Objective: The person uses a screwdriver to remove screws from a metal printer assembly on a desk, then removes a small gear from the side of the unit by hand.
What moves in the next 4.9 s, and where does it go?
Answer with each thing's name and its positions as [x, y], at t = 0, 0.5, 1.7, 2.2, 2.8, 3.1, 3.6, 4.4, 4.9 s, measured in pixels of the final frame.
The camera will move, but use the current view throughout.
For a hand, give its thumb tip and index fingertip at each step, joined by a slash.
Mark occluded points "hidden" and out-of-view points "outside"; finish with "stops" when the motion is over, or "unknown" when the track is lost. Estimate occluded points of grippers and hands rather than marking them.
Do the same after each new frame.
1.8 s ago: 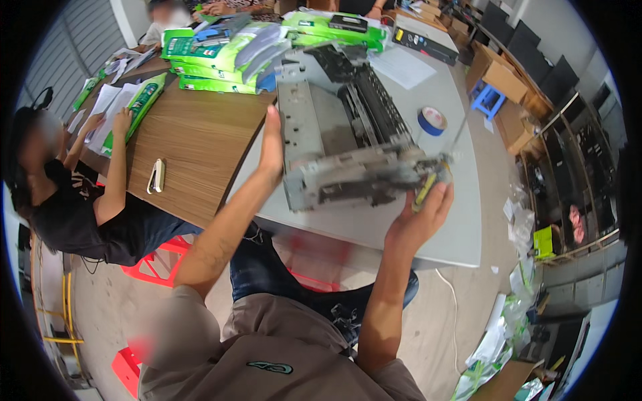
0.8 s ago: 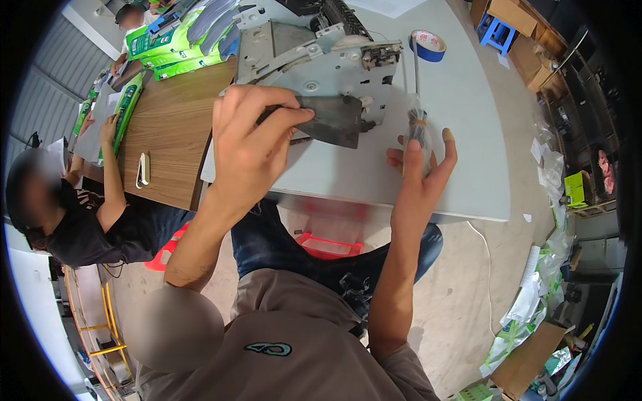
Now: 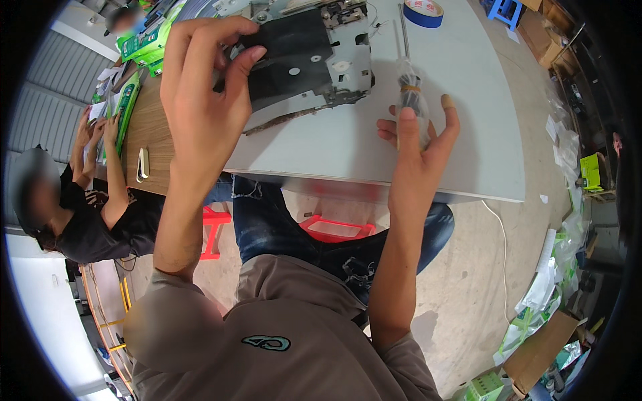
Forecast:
metal printer assembly: [301, 50] [301, 50] [301, 50] [299, 52] [302, 53] [301, 57] [313, 64] [319, 69] [334, 73]
screwdriver with plastic-wrapped handle: [408, 80] [410, 82] [414, 95] [433, 108] [390, 247] [339, 235] [359, 252] [364, 254] [352, 245]
left hand: [250, 50]/[255, 25] [202, 58]/[210, 45] [236, 150]/[234, 113] [242, 133]/[224, 114] [234, 115]/[223, 92] [242, 118]/[235, 97] [262, 131]/[251, 110] [268, 139]/[261, 117] [269, 133]/[263, 108]
right hand: [409, 109]/[439, 100] [408, 111]/[440, 102] [413, 112]/[448, 101] [434, 125]/[464, 115] [353, 292]/[432, 272] [309, 283]/[376, 265] [314, 296]/[393, 286] [339, 295]/[395, 268] [346, 293]/[372, 257]

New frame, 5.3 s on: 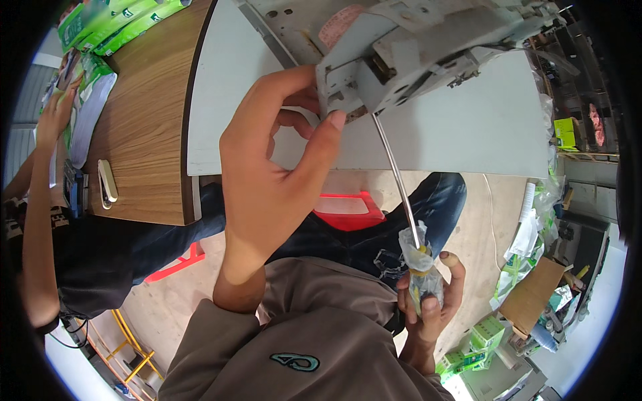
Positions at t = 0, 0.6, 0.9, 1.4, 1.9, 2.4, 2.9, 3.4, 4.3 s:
metal printer assembly: [411, 40] [415, 23] [422, 6] [447, 32] [439, 39] [438, 36] [458, 12] outside outside
screwdriver with plastic-wrapped handle: [415, 239] [410, 234] [416, 248] [455, 229] [480, 239] [506, 237] [520, 225] [533, 254] [504, 245]
left hand: [335, 119]/[325, 82] [325, 104]/[337, 68] [317, 103]/[332, 74] [373, 40]/outside [416, 12]/outside [429, 17]/outside [421, 19]/outside [456, 63]/[486, 11] [405, 58]/[466, 59]
right hand: [431, 303]/[444, 255] [435, 289]/[442, 238] [442, 293]/[449, 240] [487, 306]/[488, 254] [481, 310]/[507, 299] [519, 317]/[537, 276] [517, 291]/[542, 270] [545, 348]/[563, 233] [521, 337]/[530, 284]

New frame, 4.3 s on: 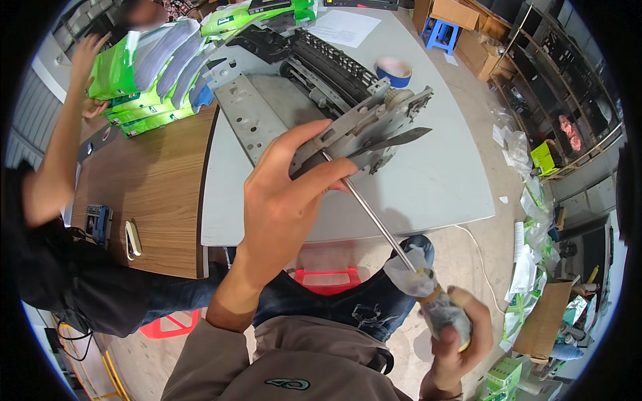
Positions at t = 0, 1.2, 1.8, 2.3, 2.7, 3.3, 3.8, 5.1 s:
metal printer assembly: [316, 105] [301, 106] [296, 108] [312, 113] [324, 121] [332, 130] [334, 126] [341, 146]
screwdriver with plastic-wrapped handle: [411, 269] [425, 259] [434, 258] [432, 260] [432, 261] [432, 256] [427, 265] [424, 249]
left hand: [313, 172]/[342, 165] [315, 170]/[347, 159] [340, 172]/[323, 115] [325, 157]/[325, 129] [319, 155]/[321, 129] [319, 158]/[315, 122] [317, 157]/[313, 121] [318, 162]/[313, 126]
right hand: [445, 333]/[458, 296] [479, 321]/[481, 277] [463, 349]/[526, 289] [466, 338]/[541, 291] [473, 348]/[531, 296] [454, 323]/[508, 291] [443, 320]/[512, 288] [454, 316]/[488, 282]

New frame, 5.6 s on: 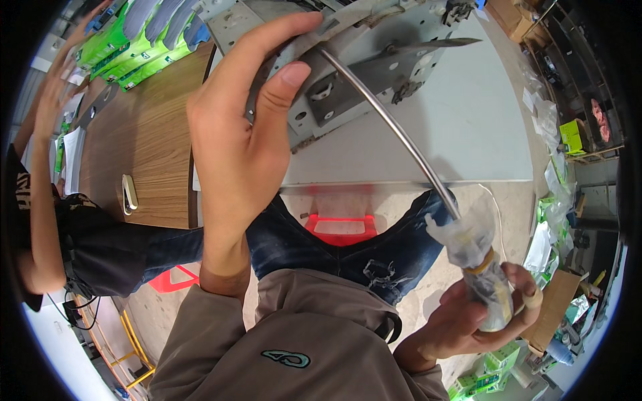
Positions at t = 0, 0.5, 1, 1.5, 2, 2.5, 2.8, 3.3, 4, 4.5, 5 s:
metal printer assembly: [346, 42] [309, 23] [306, 20] [319, 23] [348, 43] [347, 45] [336, 21] [344, 27] [317, 31] stops
screwdriver with plastic-wrapped handle: [455, 216] [451, 225] [469, 209] [453, 213] [450, 220] [447, 215] [470, 213] [468, 211] [489, 224] [500, 241] [485, 230]
left hand: [307, 65]/[304, 22] [308, 64]/[323, 30] [311, 70]/[331, 33] [309, 71]/[321, 34] [313, 65]/[300, 14] [311, 61]/[301, 17] [313, 64]/[306, 24] [314, 65]/[300, 12] [380, 125]/[394, 96] [407, 170]/[386, 160] [418, 175]/[425, 157]
right hand: [485, 312]/[534, 279] [463, 325]/[500, 304] [481, 306]/[512, 277] [455, 311]/[496, 305] [456, 315]/[504, 302] [457, 320]/[518, 286] [500, 313]/[543, 260] [484, 326]/[537, 288] [510, 283]/[562, 309] [492, 320]/[577, 302] [482, 324]/[548, 300]

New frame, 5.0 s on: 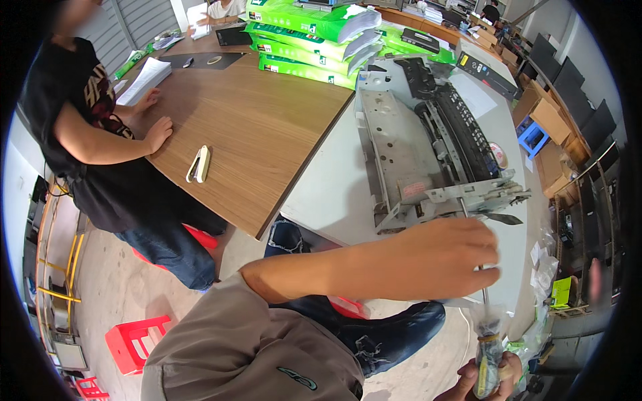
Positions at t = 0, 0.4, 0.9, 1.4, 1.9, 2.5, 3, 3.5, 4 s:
screwdriver with plastic-wrapped handle: [488, 316] [483, 316] [474, 328] [462, 318] [458, 331] [521, 268] [516, 254] [511, 242] [508, 236]
left hand: [470, 278]/[479, 270] [470, 275]/[473, 269] [471, 293]/[478, 290] [445, 197]/[460, 181] [440, 201]/[459, 194] [507, 133]/[515, 133] [493, 145]/[495, 147] [532, 126]/[541, 128] unknown
right hand: [475, 366]/[513, 361] [465, 382]/[515, 364] [453, 382]/[493, 376] [457, 368]/[477, 377] [466, 379]/[481, 371] [519, 295]/[524, 303] [504, 271]/[518, 277] [491, 260]/[512, 252] [496, 251]/[512, 254]

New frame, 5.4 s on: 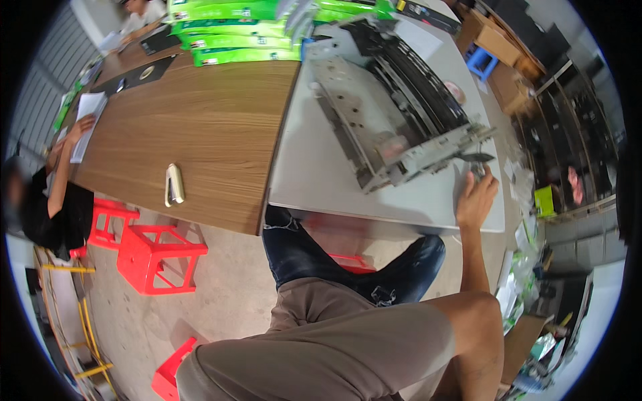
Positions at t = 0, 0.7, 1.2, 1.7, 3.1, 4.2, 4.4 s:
metal printer assembly: [391, 108] [391, 108] [391, 108] [391, 108] [391, 108] [403, 120] [407, 119]
screwdriver with plastic-wrapped handle: [475, 167] [458, 134] [479, 161] [478, 157] [482, 164] [511, 209] [496, 225]
left hand: outside outside outside outside [461, 240]/[477, 225] [471, 129]/[467, 115] [470, 123]/[464, 117]
right hand: [474, 174]/[489, 168] [442, 144]/[459, 139] [472, 166]/[489, 157] [471, 167]/[489, 157] [477, 173]/[495, 171] [525, 244]/[523, 236] [525, 257]/[522, 251]

